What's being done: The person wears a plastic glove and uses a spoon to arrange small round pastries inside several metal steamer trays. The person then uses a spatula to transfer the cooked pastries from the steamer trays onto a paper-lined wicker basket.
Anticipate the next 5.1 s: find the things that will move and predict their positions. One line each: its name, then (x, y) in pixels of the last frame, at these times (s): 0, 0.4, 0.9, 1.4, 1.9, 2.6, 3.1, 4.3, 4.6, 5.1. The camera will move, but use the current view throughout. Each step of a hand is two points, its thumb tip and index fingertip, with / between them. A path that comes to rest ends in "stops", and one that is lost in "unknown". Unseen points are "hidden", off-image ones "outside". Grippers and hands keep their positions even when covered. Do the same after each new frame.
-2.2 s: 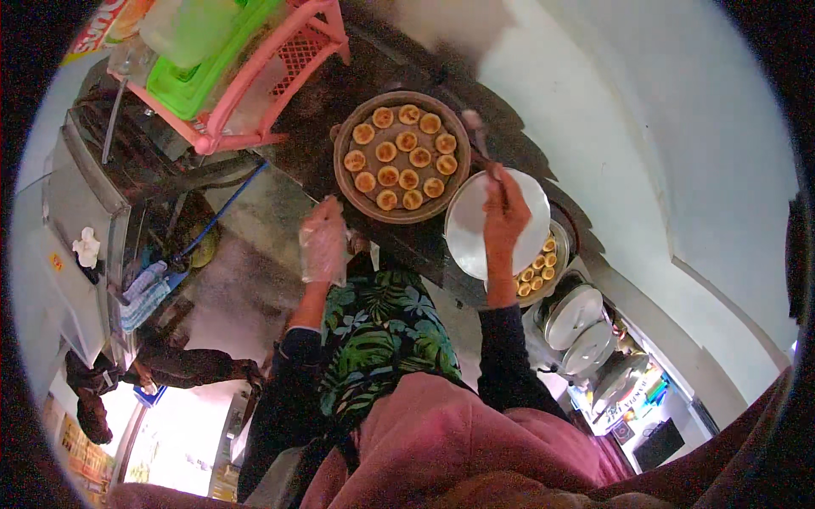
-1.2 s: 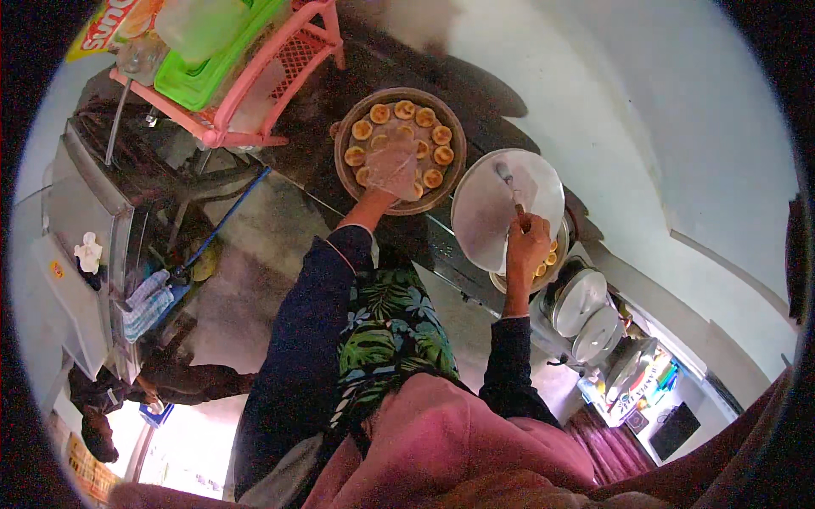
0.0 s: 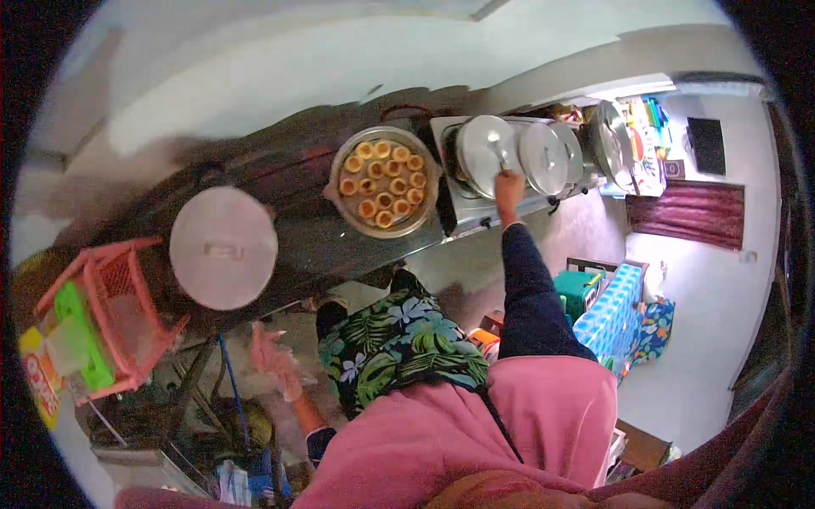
small metal spoon: (499, 158) (548, 151) (546, 147) (483, 162) (570, 151) (514, 176) (519, 177) (501, 178) (510, 181) (512, 194)
round aluminium lid with handle: (542, 158) (552, 158) (568, 149) (574, 140) stops
round aluminium lid with handle: (486, 155) (486, 155) (486, 155) (491, 156) (568, 154) stops
left hand: (265, 344)/(259, 327) (369, 280)/(359, 268) (428, 243)/(423, 231) (425, 242)/(418, 233) (431, 231)/(428, 228) (493, 160)/(488, 159) (486, 161)/(482, 162) (474, 166)/(468, 167) (474, 167)/(469, 170) (483, 178)/(480, 175)
right hand: (498, 172)/(500, 172) (543, 160)/(550, 167) (554, 156)/(557, 162) (490, 164)/(493, 162) (569, 160)/(574, 161) (520, 188)/(521, 182) (526, 193)/(528, 184) (509, 192)/(508, 183) (520, 199)/(520, 191) (523, 209)/(521, 201)

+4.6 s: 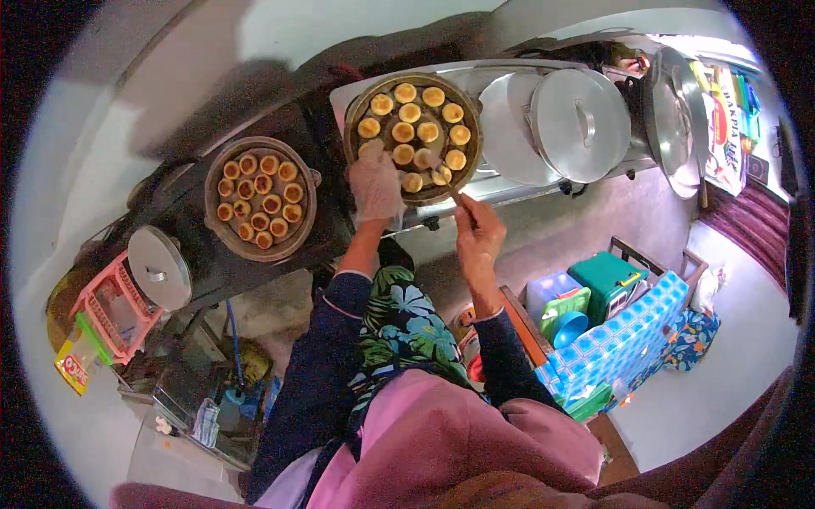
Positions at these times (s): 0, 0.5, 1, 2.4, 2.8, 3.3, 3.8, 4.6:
small metal spoon: (444, 181) (446, 201) (467, 200) (494, 175) (477, 152) (476, 138) (468, 113) (441, 113)
left hand: (392, 157)/(386, 162) (404, 174)/(401, 169) (408, 176)/(403, 169) (435, 167)/(428, 174) (452, 149)/(446, 148) (439, 131)/(434, 128) (433, 120)/(424, 121) (398, 122)/(390, 120)
right hand: (457, 210)/(459, 197) (460, 226)/(460, 212) (476, 228)/(475, 210) (502, 203)/(502, 186) (491, 182)/(491, 165) (484, 157)/(484, 140) (474, 132)/(473, 119) (452, 137)/(449, 121)

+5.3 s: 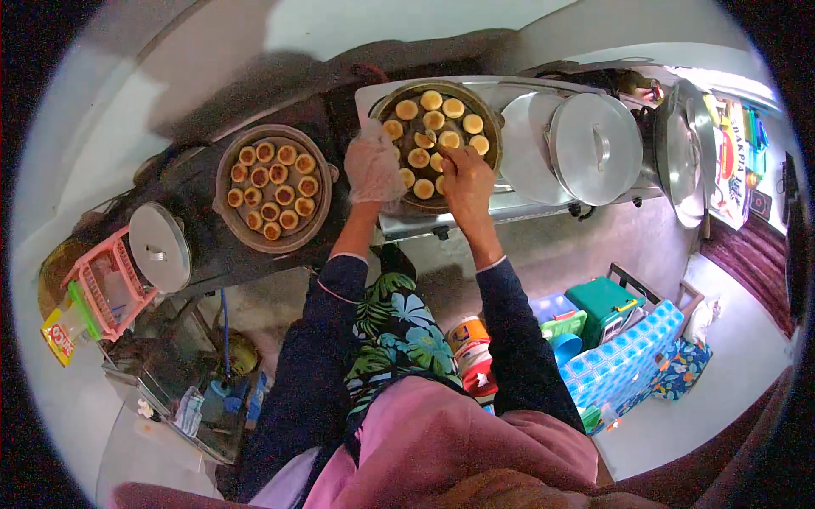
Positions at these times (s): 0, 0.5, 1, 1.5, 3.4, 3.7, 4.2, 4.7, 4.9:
small metal spoon: (436, 144) (435, 152) (427, 171) (419, 172) (437, 186) (433, 189) (427, 189) (480, 156) (483, 154)
left hand: (385, 141)/(381, 136) (370, 159)/(364, 149) (375, 170)/(371, 161) (367, 172)/(369, 165) (301, 323)/(295, 312) (341, 302)/(332, 289) (361, 310)/(350, 299) (365, 307)/(355, 297) (381, 265)/(372, 252)
right hand: (446, 162)/(445, 151) (451, 180)/(448, 165) (435, 182)/(436, 172) (432, 194)/(434, 180) (450, 203)/(452, 194) (454, 206)/(454, 198) (446, 206)/(445, 196) (495, 170)/(494, 160) (495, 168)/(494, 159)

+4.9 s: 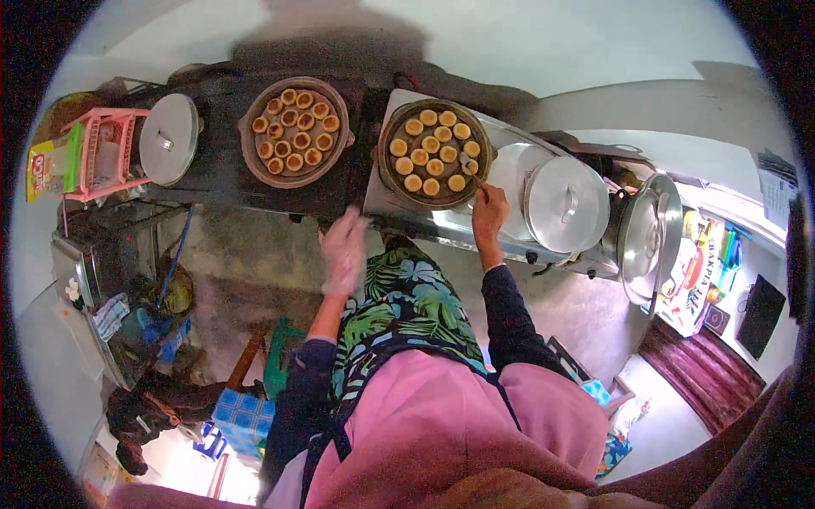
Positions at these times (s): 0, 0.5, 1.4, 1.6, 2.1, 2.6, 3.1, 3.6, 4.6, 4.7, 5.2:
small metal spoon: (474, 176) (465, 176) (466, 176) (468, 179) (456, 184) (463, 193) (459, 194) (464, 188) (444, 174) (444, 173) (445, 179)
left hand: (360, 224)/(355, 214) (438, 165)/(438, 160) (440, 160)/(440, 153) (434, 160)/(434, 159) (417, 178)/(417, 172) (430, 172)/(426, 166) (425, 180)/(424, 173) (424, 176)/(423, 177) (413, 168)/(409, 168) stops
right hand: (479, 191)/(480, 183) (472, 197)/(476, 189) (476, 193)/(479, 183) (477, 203)/(481, 193) (465, 207)/(467, 196) (469, 209)/(471, 197) (464, 212)/(466, 197) (469, 207)/(471, 197) (455, 199)/(457, 189) (454, 196)/(457, 186) (459, 201)/(461, 189)

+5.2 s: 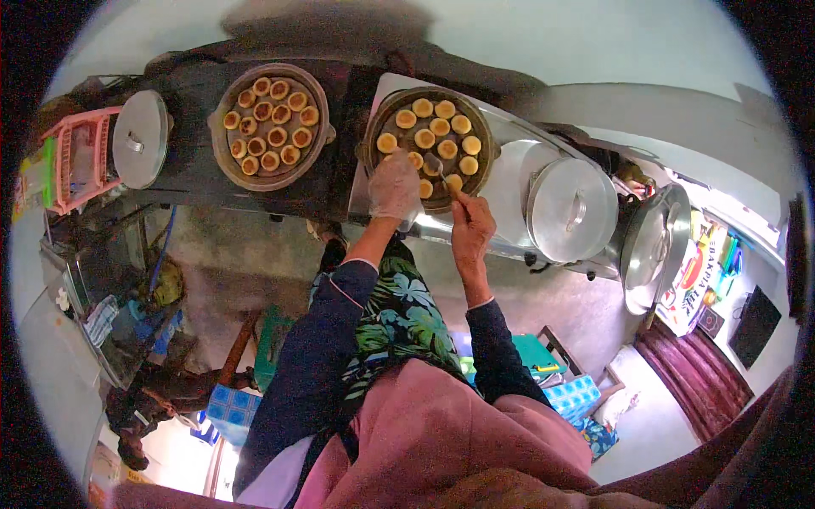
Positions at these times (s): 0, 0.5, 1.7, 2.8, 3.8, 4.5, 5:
small metal spoon: (442, 179) (420, 197) (370, 484) hidden hidden hidden hidden
long metal spatula: hidden hidden hidden (60, 382) (37, 239) hidden (60, 327)
left hand: (411, 165)/(405, 165) (344, 203)/(350, 206) (442, 419)/(438, 409) (268, 386)/(266, 354) (155, 362)/(148, 347) (140, 339)/(137, 327) (174, 359)/(173, 348)
right hand: (457, 205)/(459, 192) (455, 189)/(454, 178) (359, 464)/(359, 467) (290, 401)/(266, 393) (45, 226)/(53, 221) (44, 236)/(49, 233) (85, 284)/(91, 282)

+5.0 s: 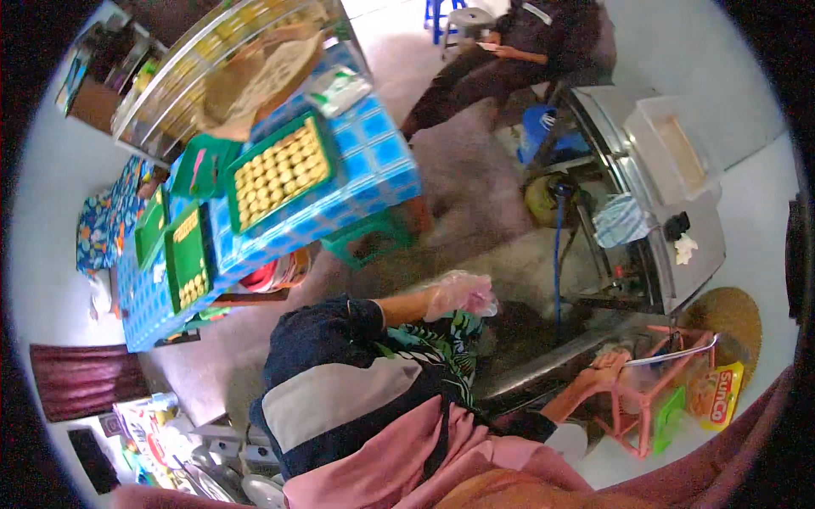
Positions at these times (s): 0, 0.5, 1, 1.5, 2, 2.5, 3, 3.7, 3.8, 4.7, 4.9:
long metal spatula: (675, 355) (417, 411) (280, 418) (263, 457) outside outside outside outside outside outside outside
paper-lined wicker basket: (261, 79) (261, 79) (263, 73) (263, 70) (316, 86) (366, 365) (362, 377) (367, 380) (369, 374) (372, 380) (375, 385)
left hand: (485, 282)/(489, 294) (243, 165)/(261, 163) (257, 128)/(259, 123) (262, 134)/(265, 124) (274, 204)/(277, 189) (268, 326)/(266, 325) (276, 327)/(281, 322) (287, 323)/(300, 323) (289, 313)/(301, 317) (302, 318)/(315, 319) (310, 319)/(319, 325)
right hand: (628, 357)/(621, 351) (427, 422)/(425, 421) (306, 423)/(304, 422) (287, 441)/(285, 434) outside outside outside outside outside outside outside

